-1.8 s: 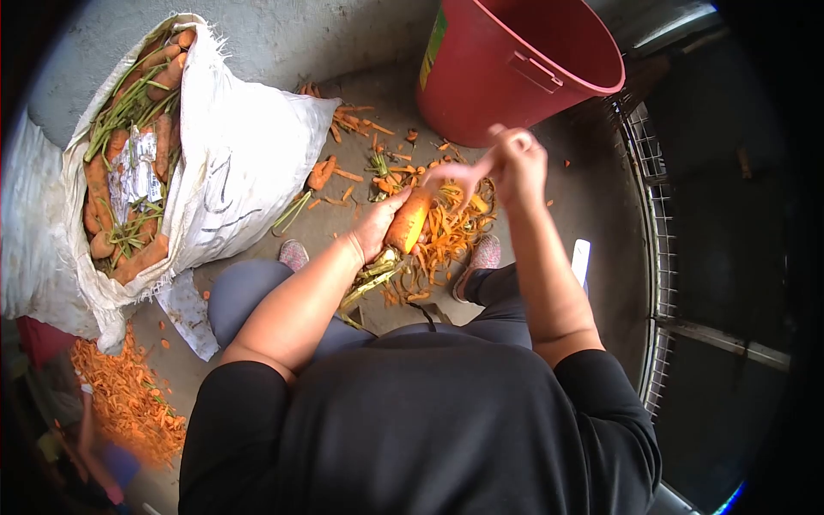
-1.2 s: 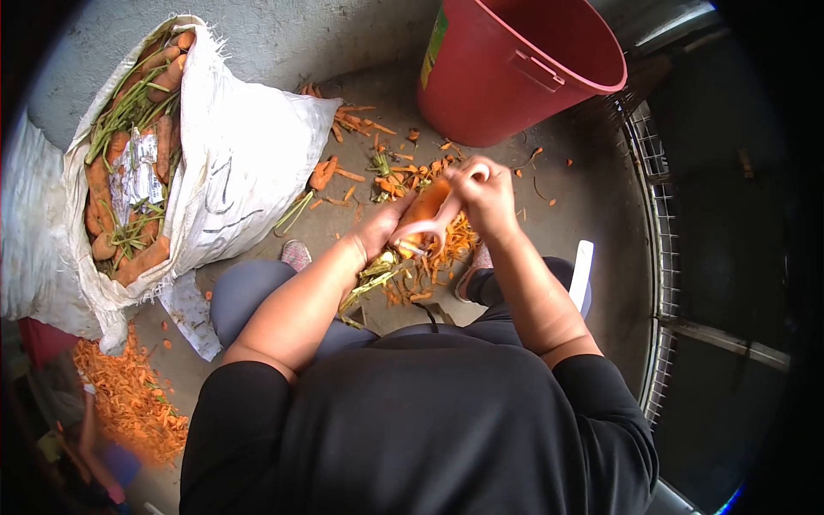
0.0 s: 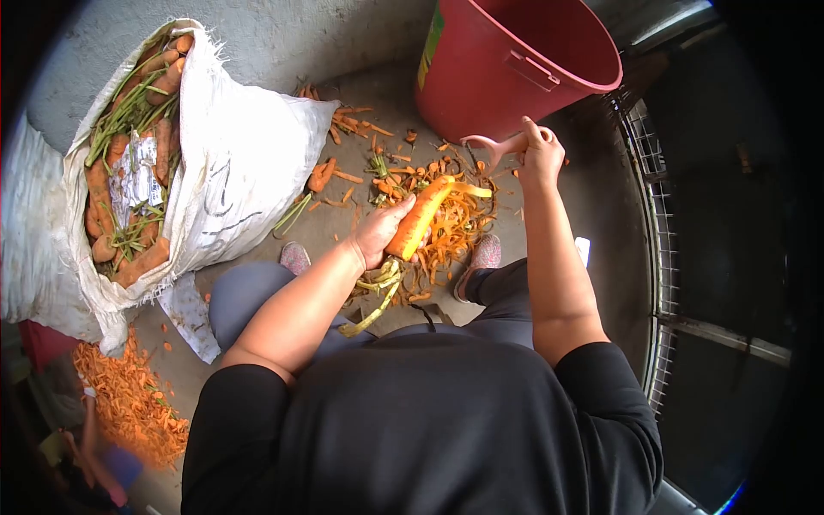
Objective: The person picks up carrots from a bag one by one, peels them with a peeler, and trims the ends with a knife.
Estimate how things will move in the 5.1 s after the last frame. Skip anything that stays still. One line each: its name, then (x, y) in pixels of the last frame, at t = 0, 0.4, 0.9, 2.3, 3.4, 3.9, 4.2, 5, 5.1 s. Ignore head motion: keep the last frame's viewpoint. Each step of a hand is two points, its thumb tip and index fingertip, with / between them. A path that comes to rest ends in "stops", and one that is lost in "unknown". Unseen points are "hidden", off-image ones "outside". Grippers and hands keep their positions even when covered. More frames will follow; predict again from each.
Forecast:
carrot with green stalks: (420, 219) (416, 218) (413, 222) (426, 222) (425, 201) (410, 201) (404, 199) (399, 198) (398, 215)
pink Y-shaped peeler: (497, 148) (481, 151) (459, 176) (502, 154) (388, 163) (382, 168) (378, 165) (377, 178) (419, 223)
large knife with black handle: (582, 252) (582, 252) (582, 252) (582, 252) (570, 310) (482, 233) (454, 231) (436, 173) (397, 190)
left hand: (409, 194)/(436, 214) (410, 194)/(429, 216) (407, 202)/(426, 218) (422, 200)/(433, 219) (421, 223)/(418, 193) (403, 222)/(397, 194) (398, 221)/(392, 193) (404, 172)/(414, 189) (401, 166)/(421, 190)
right hand: (526, 118)/(529, 132) (507, 121)/(511, 128) (475, 132)/(481, 142) (527, 128)/(528, 137) (553, 347)/(572, 347) (491, 283)/(508, 276) (482, 278)/(491, 271) (454, 220)/(474, 219) (436, 221)/(460, 217)

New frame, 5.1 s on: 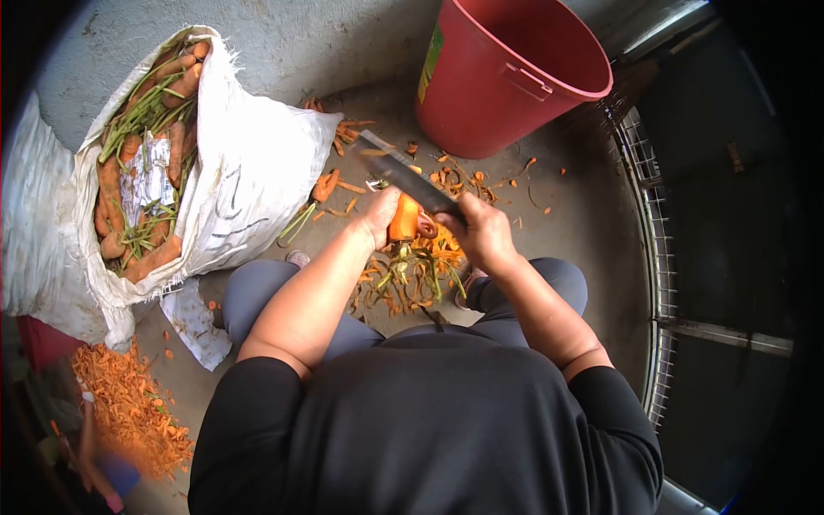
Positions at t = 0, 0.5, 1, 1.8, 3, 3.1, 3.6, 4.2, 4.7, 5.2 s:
carrot with green stalks: (404, 216) (402, 201) (416, 187) (425, 207) (425, 208) (424, 211) (408, 192) (424, 203) (541, 21) hidden
pink Y-shaped peeler: (424, 224) (409, 219) (394, 214) (416, 179) (408, 179) (410, 190) (382, 172) (400, 186) (181, 110) (83, 179)
large knife with black handle: (409, 182) (377, 208) (431, 147) (427, 151) (418, 153) (412, 164) (432, 207) (450, 201) (600, 92) (578, 290)
large tapered carrot without stalks: (111, 196) (111, 196) (111, 196) (111, 196) (111, 196) (111, 196) (111, 196) (111, 196) (111, 196) (106, 171)
left hand: (407, 171)/(426, 193) (404, 175)/(416, 197) (403, 173)/(415, 188) (426, 216)/(429, 189) (426, 226)/(429, 202) (426, 235)/(426, 215) (384, 201)/(377, 196) (426, 236)/(424, 223) (231, 129)/(218, 119) (124, 169)/(108, 159)
right hand: (441, 219)/(462, 216) (416, 235)/(437, 227) (435, 209)/(455, 192) (439, 219)/(455, 177) (435, 225)/(459, 182) (435, 223)/(458, 186) (437, 182)/(427, 209) (425, 196)/(436, 180) (603, 52)/(599, 65) (562, 312)/(588, 315)

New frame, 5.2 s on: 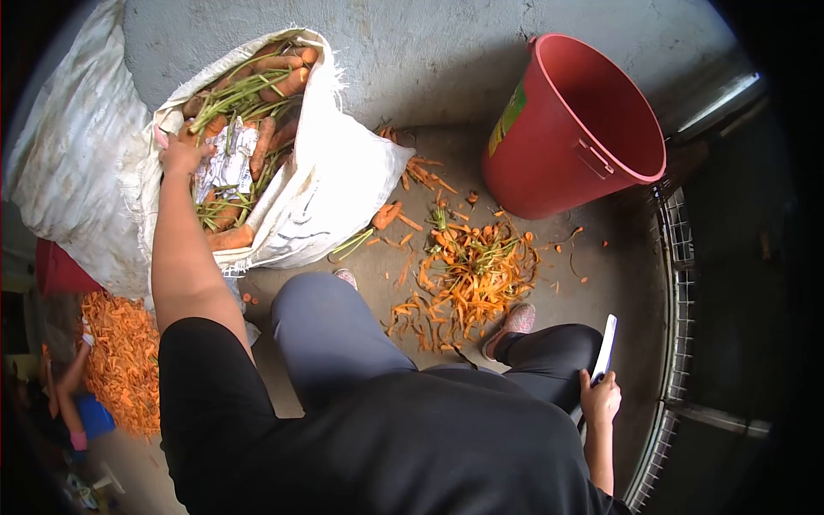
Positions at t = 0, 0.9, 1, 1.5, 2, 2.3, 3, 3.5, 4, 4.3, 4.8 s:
pink Y-shaped peeler: (161, 138) (508, 238) (517, 257) (501, 263) (514, 254) (534, 262) (539, 260) (493, 280) (586, 230) (560, 244) (565, 222)
large tapered carrot without stalks: (188, 139) (493, 266) (505, 278) (475, 266) (478, 277) (475, 260) (482, 259) (477, 277) (495, 279) stops
left hand: (207, 144)/(190, 129) (475, 285)/(512, 258) (490, 291)/(528, 270) (483, 253)/(493, 270) (491, 264)/(495, 274) (477, 249)/(485, 261) (478, 240)/(491, 252) (479, 254)/(495, 264) (486, 266)/(497, 263) (490, 257)/(505, 265) (487, 267)/(501, 265)
right hand: (586, 375)/(607, 381) (526, 237)/(480, 256) (520, 249)/(493, 251) (512, 259)/(503, 254) (527, 250)/(509, 249) (537, 265)/(528, 257) (564, 272)/(566, 262) (504, 237)/(521, 248) (608, 215)/(613, 219) (579, 211)/(585, 229) (589, 204)/(594, 214)

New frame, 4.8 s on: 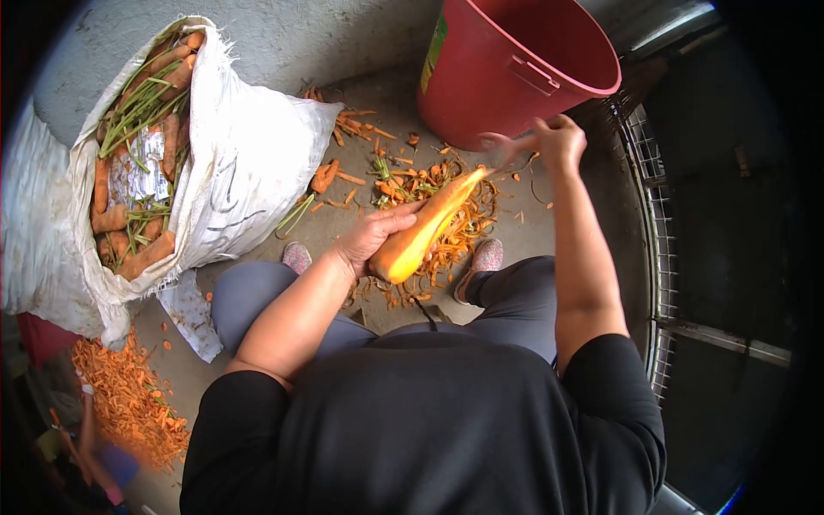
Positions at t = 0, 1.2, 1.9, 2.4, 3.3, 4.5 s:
pink Y-shaped peeler: (510, 147) (445, 211) (448, 205) (416, 258) (514, 155) (423, 244)
large tapered carrot without stalks: (425, 228) (410, 247) (408, 246) (406, 246) (420, 230) (412, 246)
right hand: (534, 123)/(542, 134) (454, 160)/(468, 170) (460, 156)/(472, 164) (433, 194)/(447, 198) (539, 128)/(549, 138) (423, 189)/(440, 195)

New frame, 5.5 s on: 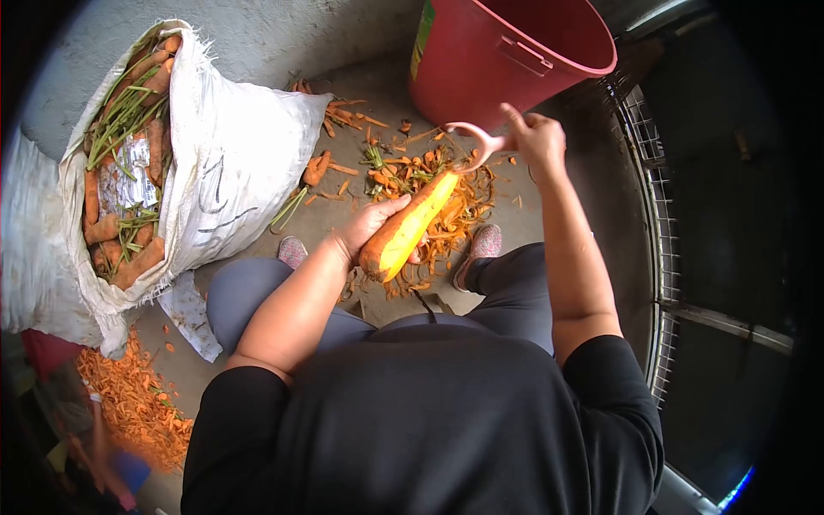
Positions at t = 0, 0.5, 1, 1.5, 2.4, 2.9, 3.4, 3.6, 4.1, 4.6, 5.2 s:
pink Y-shaped peeler: (489, 143) (521, 146) (417, 231) (470, 173) (427, 242) (491, 161) (503, 147) (501, 136) (420, 238) (487, 155) (492, 145)
large tapered carrot without stalks: (408, 228) (411, 225) (400, 243) (412, 226) (411, 222) stops
left hand: (404, 197)/(430, 215) (402, 199)/(427, 214) (411, 198)/(429, 206) (411, 199)/(432, 203) (410, 191)/(433, 202) (406, 195)/(426, 203) (404, 199)/(423, 209) (406, 190)/(418, 189) (408, 190)/(429, 205) stops
right hand: (502, 109)/(518, 133) (542, 128)/(558, 142) (424, 178)/(442, 183) (478, 142)/(490, 156) (419, 185)/(441, 189) (504, 127)/(514, 141) (523, 122)/(534, 136) (516, 130)/(520, 152) (429, 186)/(445, 191) (506, 125)/(512, 130) (517, 115)/(523, 120)

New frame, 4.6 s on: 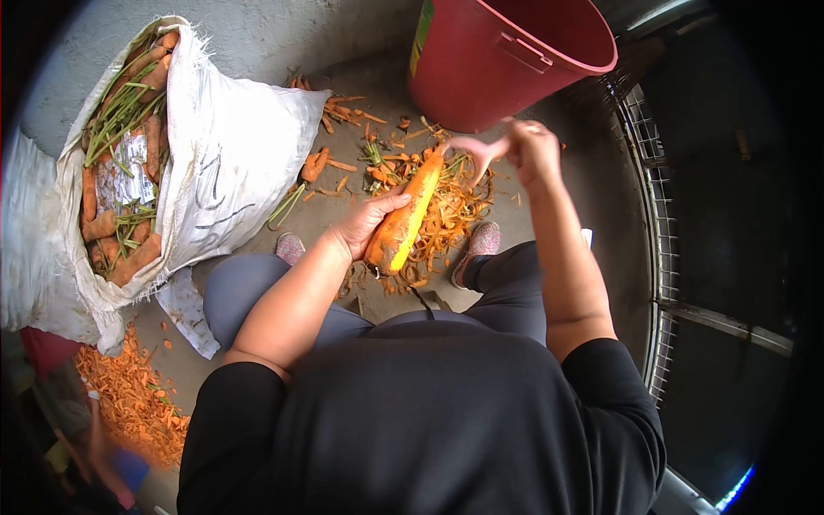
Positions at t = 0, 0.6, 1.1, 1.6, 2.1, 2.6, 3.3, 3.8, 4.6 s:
pink Y-shaped peeler: (485, 152) (491, 141) (499, 142) (454, 170) (421, 230) (424, 237) (415, 246) (457, 188) (443, 194)
right hand: (505, 121)/(511, 126) (516, 112)/(523, 117) (517, 117)/(526, 120) (466, 132)/(474, 130) (424, 181)/(436, 183) (427, 185)/(440, 189) (414, 194)/(430, 198) (471, 145)/(476, 147) (453, 206)/(449, 197)

